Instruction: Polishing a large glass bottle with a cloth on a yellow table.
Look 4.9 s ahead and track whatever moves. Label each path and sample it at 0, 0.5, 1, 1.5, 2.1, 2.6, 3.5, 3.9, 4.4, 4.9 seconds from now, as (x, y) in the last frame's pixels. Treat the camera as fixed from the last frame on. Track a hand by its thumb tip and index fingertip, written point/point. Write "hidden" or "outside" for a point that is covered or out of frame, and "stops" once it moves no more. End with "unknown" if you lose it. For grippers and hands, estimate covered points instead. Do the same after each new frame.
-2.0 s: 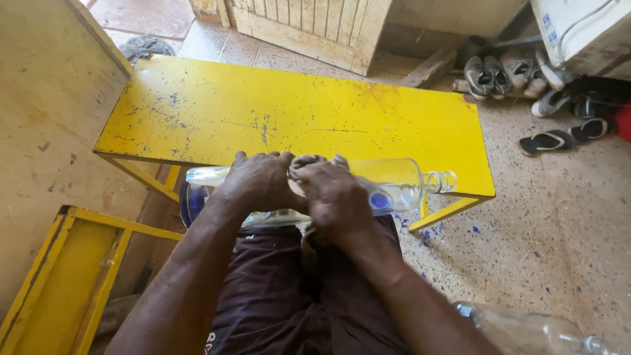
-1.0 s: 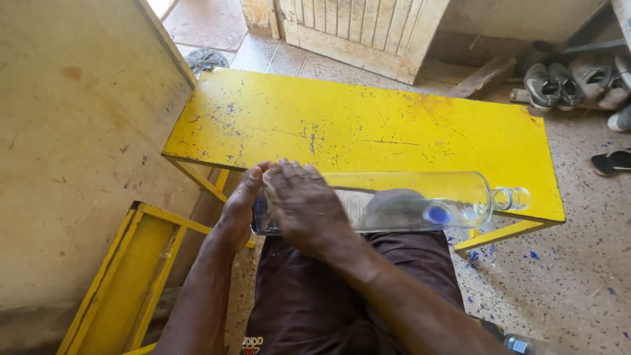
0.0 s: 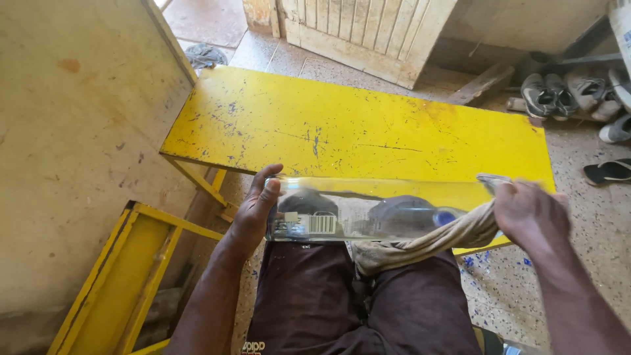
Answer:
large clear glass bottle: (394, 209) (389, 213) (392, 212) (389, 214) (401, 218) (399, 212) (385, 199) (391, 200) (393, 195) (392, 212)
beige cloth: (449, 237) (351, 203) (309, 191) (386, 224) (442, 245) (329, 191) (351, 227) (358, 229) (451, 211) (443, 255)
left hand: (278, 183)/(287, 167) (266, 197)/(274, 172) (277, 195)/(283, 170) (276, 193)/(279, 164) (277, 205)/(273, 167) (262, 192)/(270, 166) (290, 210)/(281, 169) (315, 206)/(294, 190) (374, 205)/(341, 169) (363, 256)/(358, 179)
right hand: (503, 192)/(500, 206) (356, 217)/(356, 197) (307, 212)/(317, 190) (391, 183)/(405, 177) (477, 195)/(479, 193) (272, 225)/(271, 181) (348, 214)/(355, 169) (356, 204)/(366, 187) (534, 169)/(511, 182) (501, 214)/(505, 209)

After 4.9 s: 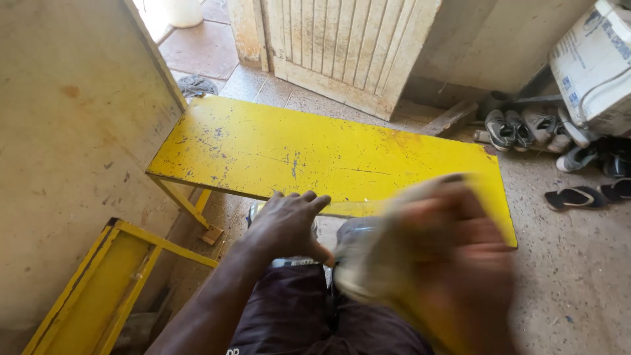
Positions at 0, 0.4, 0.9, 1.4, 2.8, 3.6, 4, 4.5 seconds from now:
beige cloth: (385, 251) (321, 229) (431, 275) (422, 281) (416, 281) stops
left hand: (333, 267)/(330, 198) (318, 263)/(327, 219) (327, 216)/(327, 200) (352, 207)/(350, 204) (306, 176)/(310, 175) (354, 194)/(356, 199) (349, 219)/(360, 203) (351, 196)/(352, 199)
right hand: (428, 217)/(429, 212) (320, 260)/(322, 241) (467, 217)/(454, 215) (444, 229)/(429, 225) stops

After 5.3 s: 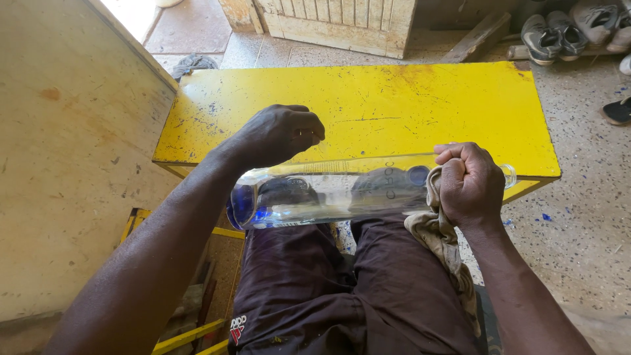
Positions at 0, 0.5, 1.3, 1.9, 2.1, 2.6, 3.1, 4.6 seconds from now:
large clear glass bottle: (360, 189) (363, 189) (361, 187) (358, 186) (356, 189) (360, 188) (357, 187) (349, 178)
beige cloth: (434, 229) (435, 229) (433, 226) (433, 224) (435, 223) (431, 224) (431, 224) (412, 205)
left hand: (319, 139)/(321, 141) (280, 122)/(286, 122) (213, 130)/(211, 78) (275, 155)/(267, 167) (284, 167)/(272, 168) (295, 103)/(291, 95) (340, 110)/(323, 94) (293, 186)/(279, 157)
right hand: (458, 162)/(441, 162) (458, 161)/(443, 163) (457, 160)/(442, 163) (456, 162)/(450, 149) (446, 160)/(445, 152) (448, 163)/(445, 157) (442, 164)/(442, 162) (430, 130)/(445, 136)

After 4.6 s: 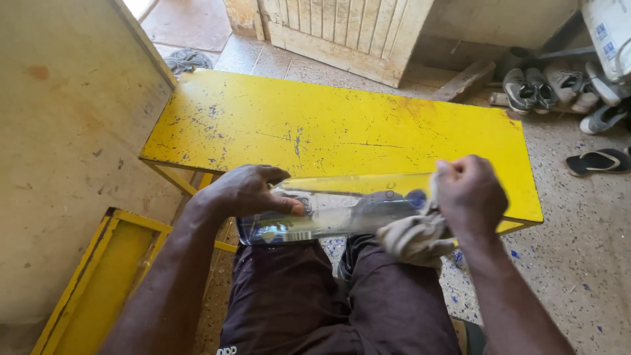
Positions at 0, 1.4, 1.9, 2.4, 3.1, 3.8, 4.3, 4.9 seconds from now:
large clear glass bottle: (360, 205) (370, 210) (366, 212) (370, 208) (358, 219) (374, 218) (367, 219) (384, 222)
beige cloth: (416, 237) (405, 232) (389, 247) (398, 249) (425, 233) (383, 228) (400, 247) (328, 228)
left hand: (306, 209)/(287, 174) (312, 250)/(293, 186) (305, 237)/(283, 193) (309, 222)/(298, 176) (244, 178)/(256, 188) (258, 195)/(262, 184) (266, 259)/(247, 187) (282, 261)/(256, 185)
right hand: (441, 167)/(454, 173) (315, 193)/(325, 199) (278, 197)/(294, 196) (307, 197)/(319, 202) (445, 188)/(448, 187) (375, 184)/(393, 195) (273, 201)/(284, 209) (311, 202)/(318, 209)

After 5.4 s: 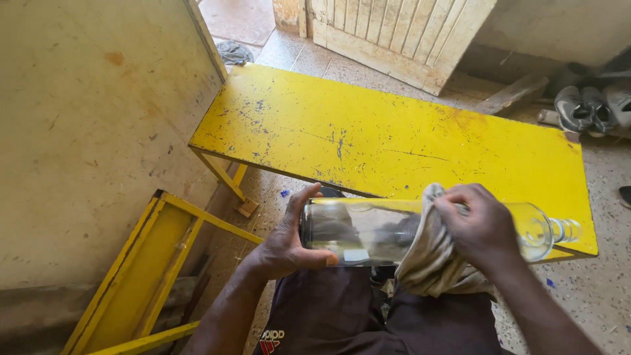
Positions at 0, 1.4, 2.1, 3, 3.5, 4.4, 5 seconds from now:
large clear glass bottle: (424, 232) (419, 227) (405, 215) (406, 212) (405, 220) (410, 225) (412, 228)
beige cloth: (432, 251) (444, 265) (396, 225) (492, 243) (468, 251) (430, 266) (434, 268)
left hand: (330, 263)/(318, 187) (326, 240)/(320, 185) (312, 207)/(310, 174) (320, 219)/(311, 172) (315, 239)/(307, 181) (320, 249)/(311, 184) (324, 260)/(315, 188)
right hand: (441, 201)/(442, 205) (351, 217)/(360, 227) (381, 212)/(381, 207) (461, 196)/(462, 184) (497, 190)/(493, 192) (343, 205)/(342, 211) (343, 216)/(348, 216)

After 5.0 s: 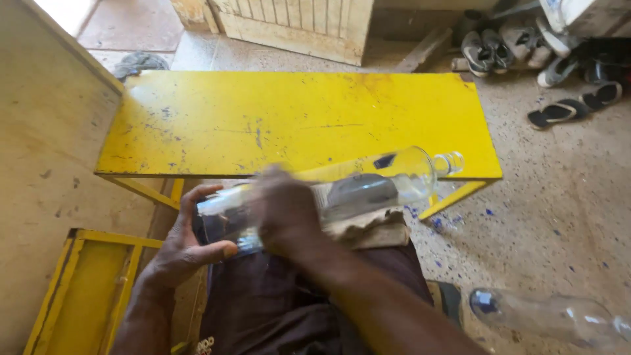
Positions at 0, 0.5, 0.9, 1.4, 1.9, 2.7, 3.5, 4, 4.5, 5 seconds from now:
large clear glass bottle: (325, 197) (322, 197) (319, 199) (307, 199) (306, 195) (322, 202) (318, 197) (314, 197) (314, 199) (323, 198)
beige cloth: (355, 229) (332, 229) (389, 211) (371, 205) (341, 211) (424, 200) (413, 197) (411, 194) (416, 193) (417, 196)
left hand: (245, 252)/(221, 183) (228, 244)/(218, 184) (239, 243)/(225, 184) (224, 247)/(210, 188) (221, 245)/(207, 188) (236, 270)/(209, 193) (234, 234)/(192, 188) (362, 228)/(347, 179) (383, 203)/(372, 164) (369, 212)/(370, 183)
right hand: (256, 204)/(265, 202) (209, 192)/(217, 192) (418, 143)/(415, 162) (394, 142)/(397, 151) (367, 151)/(364, 168) (417, 147)/(416, 150) (388, 163)/(406, 148) (385, 163)/(401, 148) (396, 160)/(405, 146) (399, 171)/(408, 151)

